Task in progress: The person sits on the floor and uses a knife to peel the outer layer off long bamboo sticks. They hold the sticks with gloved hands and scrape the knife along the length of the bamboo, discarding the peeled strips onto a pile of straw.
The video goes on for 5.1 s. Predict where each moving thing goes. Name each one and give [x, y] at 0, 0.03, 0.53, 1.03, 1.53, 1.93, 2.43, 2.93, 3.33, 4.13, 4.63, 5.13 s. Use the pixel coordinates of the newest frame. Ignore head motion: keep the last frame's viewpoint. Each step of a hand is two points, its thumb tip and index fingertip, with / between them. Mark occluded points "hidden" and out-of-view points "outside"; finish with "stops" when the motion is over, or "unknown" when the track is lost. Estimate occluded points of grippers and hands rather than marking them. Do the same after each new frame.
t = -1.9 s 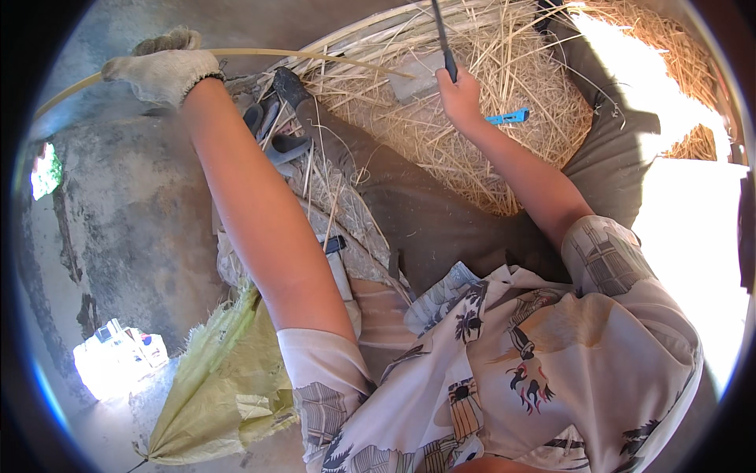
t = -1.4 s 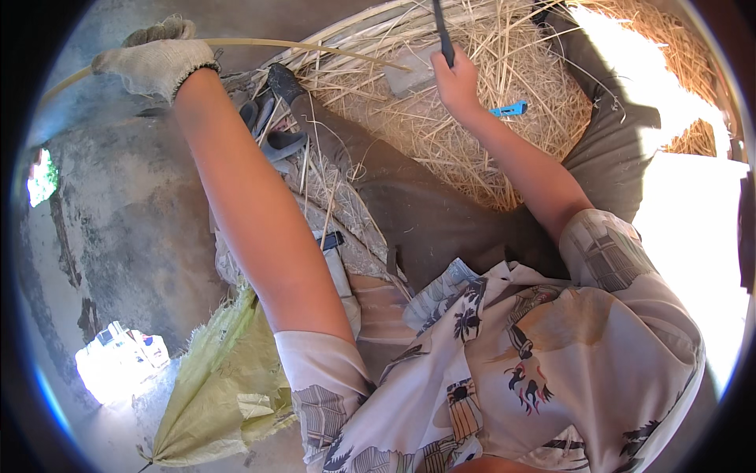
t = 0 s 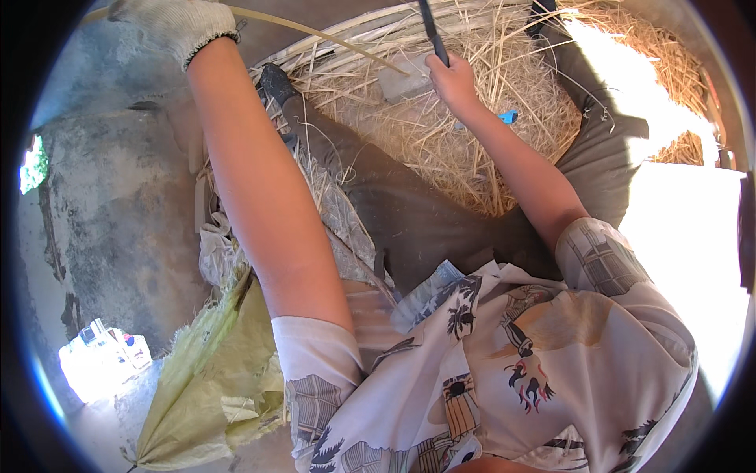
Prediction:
long bamboo strip: [242, 12] [243, 10] [241, 18] [236, 31] [235, 30] [231, 37] [236, 47] [247, 41] [234, 49] [233, 38] [238, 48] [241, 139]
black knife: [430, 26] [439, 26] [445, 36] [447, 40] [457, 46] [450, 39] [436, 49] [429, 58] [422, 63] [434, 82] [441, 88] [435, 104]
blue utility knife: [506, 118] [506, 118] [506, 118] [506, 118] [506, 118] [506, 118] [506, 118] [506, 118] [506, 118] [506, 118] [506, 118] [475, 122]
left hand: [116, 27]/outside [118, 24]/outside [116, 40]/[166, 0] [105, 52]/[156, 16] [105, 60]/[159, 16] [105, 63]/[154, 22] [126, 66]/[169, 34] [128, 56]/[177, 28] [124, 71]/[171, 40] [121, 61]/[166, 30] [121, 75]/[173, 43] [154, 255]/[174, 214]
right hand: [428, 67]/[431, 80] [430, 69]/[432, 80] [433, 71]/[431, 81] [428, 78]/[433, 86] [437, 86]/[438, 92] [442, 68]/[445, 81] [432, 87]/[436, 96] [424, 101]/[429, 106] [423, 101]/[429, 108] [433, 111]/[440, 120] [445, 119]/[453, 118] [487, 122]/[489, 104]

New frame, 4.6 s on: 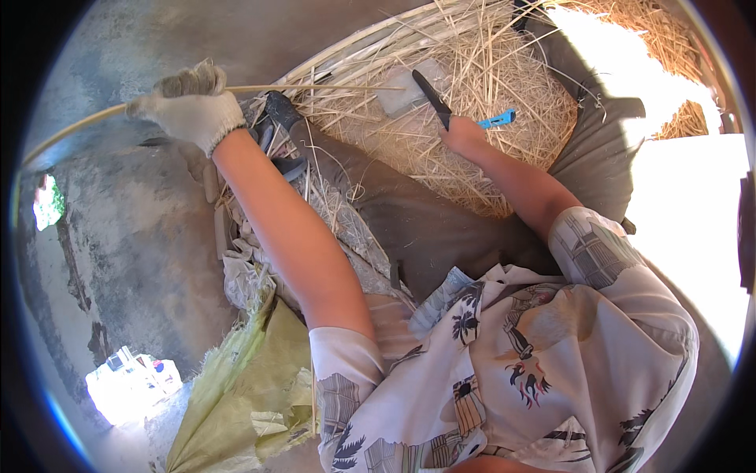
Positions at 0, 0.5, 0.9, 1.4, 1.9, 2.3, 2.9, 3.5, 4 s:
long bamboo strip: [234, 89] [249, 172] [381, 152] [418, 160] [432, 172] [468, 123] [540, 140] [514, 134] [514, 105]
black knife: [433, 99] [434, 120] stops
blue utility knife: [496, 121] [469, 127] [490, 142] [522, 211] [505, 293] [536, 464] outside outside outside
left hand: [129, 124]/[173, 90] [180, 282]/[195, 245] [318, 189]/[349, 169] [360, 224]/[396, 176] [361, 238]/[398, 182] [384, 222]/[436, 189] [498, 242]/[487, 225] [490, 259]/[485, 238] [483, 267]/[478, 249]
right hand: [446, 127]/[454, 124] [488, 124]/[487, 106] [512, 100]/[514, 83] [560, 122]/[550, 116] [549, 155]/[535, 125] [525, 121]/[501, 117] [592, 98]/[548, 126] [487, 173]/[504, 172] [511, 123]/[535, 155]

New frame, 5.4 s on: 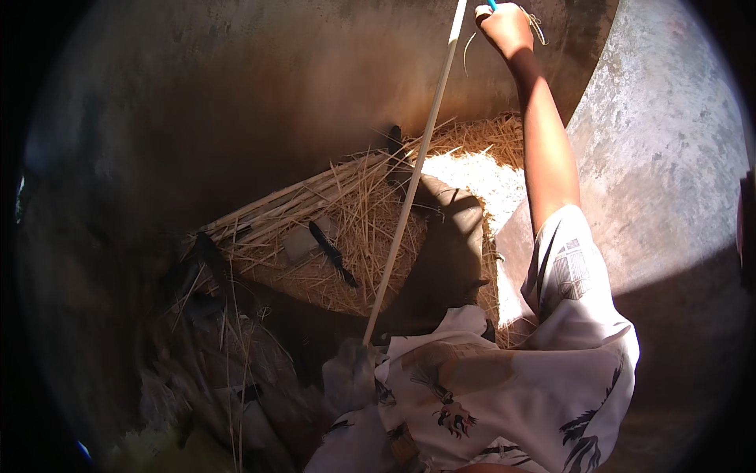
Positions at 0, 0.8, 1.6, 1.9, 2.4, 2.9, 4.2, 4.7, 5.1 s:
long bamboo strip: [406, 208] [369, 203] [370, 197] [361, 217] [364, 227] [368, 234] [392, 229] [387, 224] [393, 216]
blue utility knife: [491, 5] [384, 236] [390, 196] [372, 251] [415, 91] [405, 149] [445, 82] [408, 211] [451, 66]
left hand: [368, 349]/[368, 348] [371, 312]/[369, 305] [370, 307]/[365, 296] [352, 291]/[338, 274] [348, 314]/[336, 303] [351, 310]/[339, 297] [361, 336]/[354, 326] [365, 331]/[363, 327] [362, 347]/[363, 344]
right hand: [480, 8]/[492, 19] [375, 208]/[393, 213] [396, 178]/[414, 184] [381, 223]/[397, 232] [425, 108]/[431, 111] [417, 160]/[424, 163] [450, 99]/[454, 99] [417, 201]/[424, 203] [455, 88]/[459, 91]

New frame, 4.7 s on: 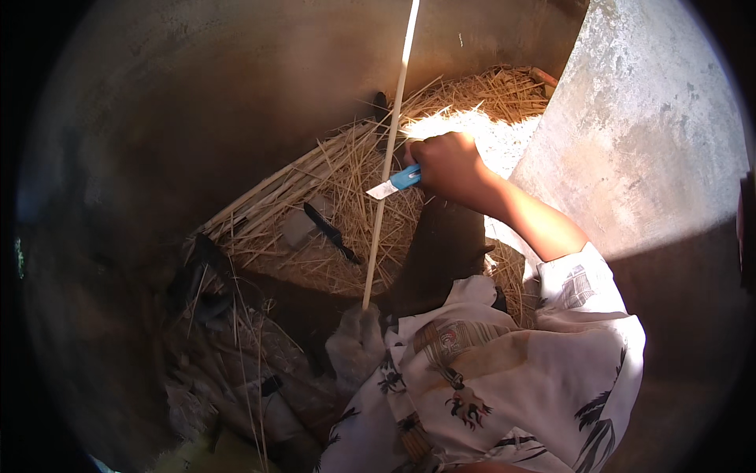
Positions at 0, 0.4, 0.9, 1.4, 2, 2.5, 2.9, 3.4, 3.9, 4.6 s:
long bamboo strip: [383, 195] [389, 187] [372, 179] [463, 185] [372, 185] [376, 197] [381, 187] [363, 210] stops
blue utility knife: [404, 179] [435, 20] [398, 77] [453, 12] [428, 95] [416, 68] [439, 36] [385, 104] [387, 232] [390, 74]
left hand: [370, 312]/[368, 307] [369, 329]/[370, 325] [368, 324]/[366, 323] [367, 323]/[365, 321] [361, 323]/[358, 322] [355, 334]/[349, 332] [365, 329]/[363, 328] [363, 311]/[369, 309] [373, 287]/[366, 276] [360, 303]/[354, 294]
right hand: [413, 168]/[421, 169] [442, 43]/[447, 46] [417, 78]/[420, 79] [454, 25]/[461, 29] [423, 107]/[433, 112] [432, 80]/[438, 81] [411, 39]/[417, 57] [357, 114]/[368, 140] [380, 214]/[398, 223] [393, 93]/[399, 97]

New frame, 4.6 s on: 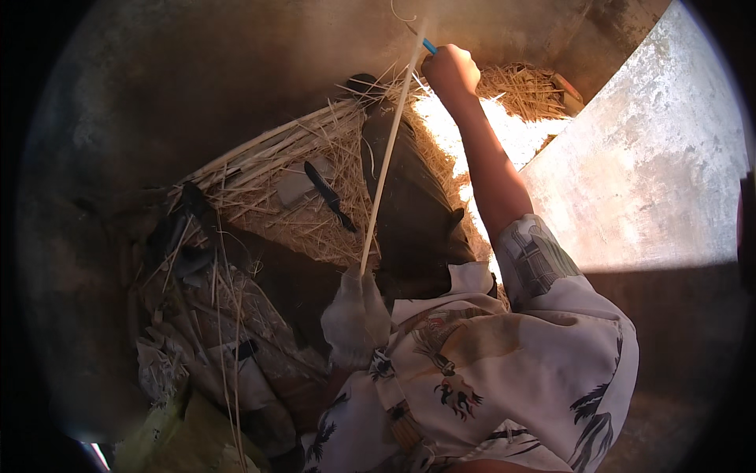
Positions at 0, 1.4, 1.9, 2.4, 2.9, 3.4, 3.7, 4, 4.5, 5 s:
long bamboo strip: [383, 180] [366, 184] [372, 164] [395, 172] [393, 184] [400, 179] stops
blue utility knife: [429, 46] [381, 131] [412, 128] [416, 94] [400, 179] [411, 190] [421, 107] [430, 84] [414, 140] [416, 138]
left hand: [363, 275]/[357, 265] [369, 282]/[369, 270] [373, 289]/[372, 278] [379, 276]/[386, 291] [384, 282]/[384, 275] [385, 282]/[386, 279] [380, 277]/[384, 285] [376, 275]/[382, 282] [381, 278]/[385, 291] [382, 282]/[384, 281]
right hand: [428, 66]/[433, 71] [397, 133]/[399, 133] [406, 123]/[412, 129] [414, 95]/[421, 101] [410, 168]/[417, 166] [407, 178]/[416, 180] [421, 112]/[428, 110] [413, 99]/[422, 102] [406, 138]/[415, 139] [419, 132]/[424, 132]

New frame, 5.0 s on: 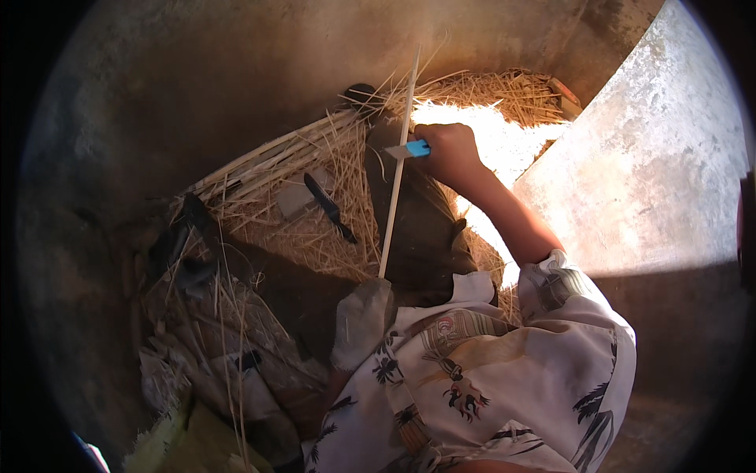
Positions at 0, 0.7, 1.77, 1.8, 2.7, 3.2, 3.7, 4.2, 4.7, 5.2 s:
long bamboo strip: [396, 187] [391, 189] [382, 200] [383, 197] [381, 194] [374, 195] [362, 217] [375, 209] [333, 203] [307, 196]
blue utility knife: [416, 149] [420, 98] [412, 108] [415, 104] [434, 96] [444, 91] [415, 127] [404, 163] [350, 129] [331, 136]
left hand: [383, 293]/[386, 292] [385, 296]/[381, 289] [380, 305]/[375, 295] [380, 303]/[376, 293] [380, 305]/[375, 300] [365, 307]/[370, 311] [371, 282]/[379, 280] [376, 235]/[384, 237] [344, 241]/[359, 250] [310, 230]/[327, 237]
right hand: [419, 143]/[424, 142] [413, 119]/[423, 126] [423, 115]/[426, 116] [425, 107]/[428, 108] [403, 101]/[403, 107] [422, 80]/[422, 85] [373, 144]/[370, 152] [382, 146]/[398, 156] [354, 81]/[366, 98] [307, 109]/[323, 131]

